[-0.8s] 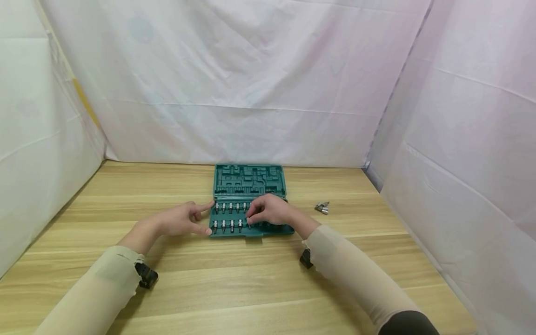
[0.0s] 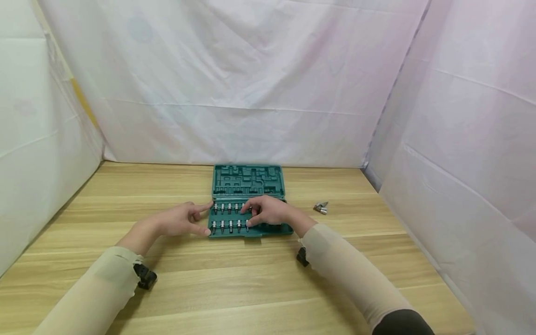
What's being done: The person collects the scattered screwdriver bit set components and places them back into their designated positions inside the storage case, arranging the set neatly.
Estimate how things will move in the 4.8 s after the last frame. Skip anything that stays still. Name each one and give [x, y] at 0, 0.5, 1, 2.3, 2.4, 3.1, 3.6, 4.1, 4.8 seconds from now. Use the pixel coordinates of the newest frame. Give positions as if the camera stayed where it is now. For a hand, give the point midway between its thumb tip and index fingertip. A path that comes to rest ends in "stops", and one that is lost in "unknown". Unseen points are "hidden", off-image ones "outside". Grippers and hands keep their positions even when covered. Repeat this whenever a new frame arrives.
silver screwdriver bit socket: [324, 204] [324, 204] [324, 204] [325, 204] [325, 204] [327, 205] [319, 194] [294, 196] [280, 200]
right hand: [243, 220] [243, 221] [251, 216] [327, 205] [327, 206] [330, 207] [320, 195] [295, 196] [281, 200]

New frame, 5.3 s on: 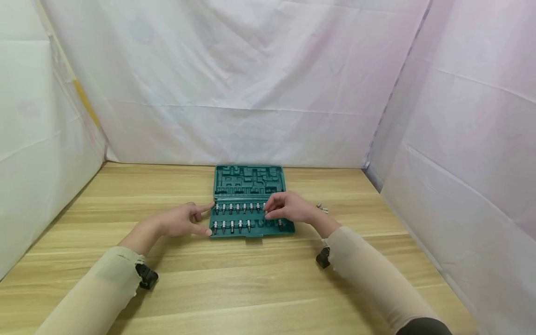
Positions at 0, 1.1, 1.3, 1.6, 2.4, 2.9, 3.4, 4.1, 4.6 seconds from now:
silver screwdriver bit socket: [265, 212] [257, 224] stops
right hand: [265, 215] [256, 224] [255, 221] [252, 220] [252, 220] [252, 221] [251, 220] [289, 201] [326, 206]

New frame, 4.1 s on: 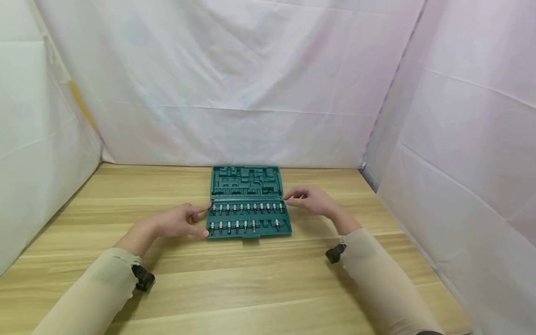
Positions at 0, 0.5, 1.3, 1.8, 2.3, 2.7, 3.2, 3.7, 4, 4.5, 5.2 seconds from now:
silver screwdriver bit socket: [321, 209] [321, 209] [322, 209] [330, 209] [323, 199] [302, 202] [287, 207] [281, 210] [275, 213] [267, 222] [261, 224]
right hand: [286, 202] [322, 206] [326, 209] [335, 210] [327, 201] [305, 201] [289, 206] [283, 208] [277, 211] [266, 218] [259, 220]

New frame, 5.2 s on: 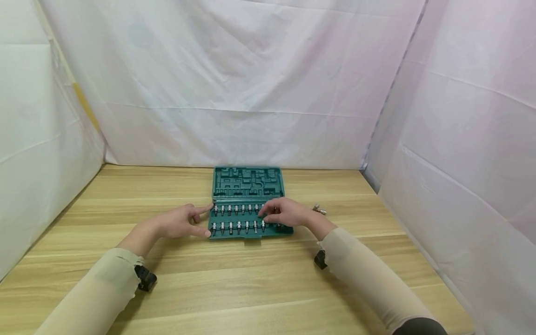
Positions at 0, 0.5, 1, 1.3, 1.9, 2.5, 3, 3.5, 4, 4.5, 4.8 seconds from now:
silver screwdriver bit socket: [322, 212] [322, 212] [322, 212] [322, 212] [322, 212] [322, 212] [322, 212] [321, 213] [320, 213] [306, 212] [297, 213]
right hand: [261, 220] [260, 220] [259, 220] [258, 221] [259, 221] [300, 201] [324, 211] [323, 214] [323, 215] [307, 214] [298, 215]

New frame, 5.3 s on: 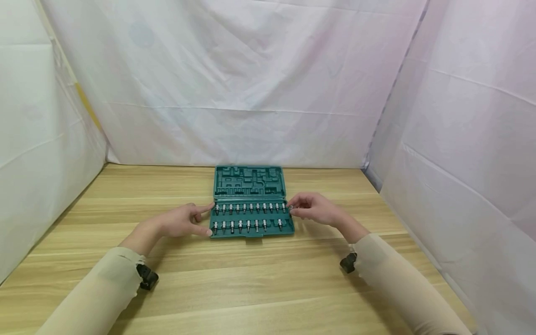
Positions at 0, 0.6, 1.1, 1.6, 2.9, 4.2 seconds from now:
silver screwdriver bit socket: [291, 211] [284, 215] [274, 220] [272, 222] stops
right hand: [290, 210] [284, 215] [274, 220] [273, 223] [270, 220] [268, 218]

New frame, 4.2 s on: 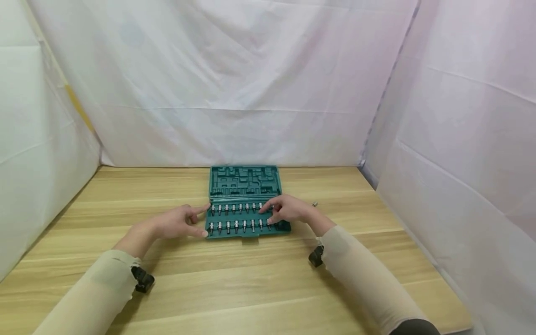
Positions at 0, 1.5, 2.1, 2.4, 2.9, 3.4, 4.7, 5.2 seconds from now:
silver screwdriver bit socket: [315, 205] [313, 203] [301, 194] [293, 195] [291, 193] [288, 196] [285, 207] [284, 219]
right hand: [264, 217] [315, 205] [302, 194] [295, 195] [291, 192] [289, 195] [285, 208] [284, 220]

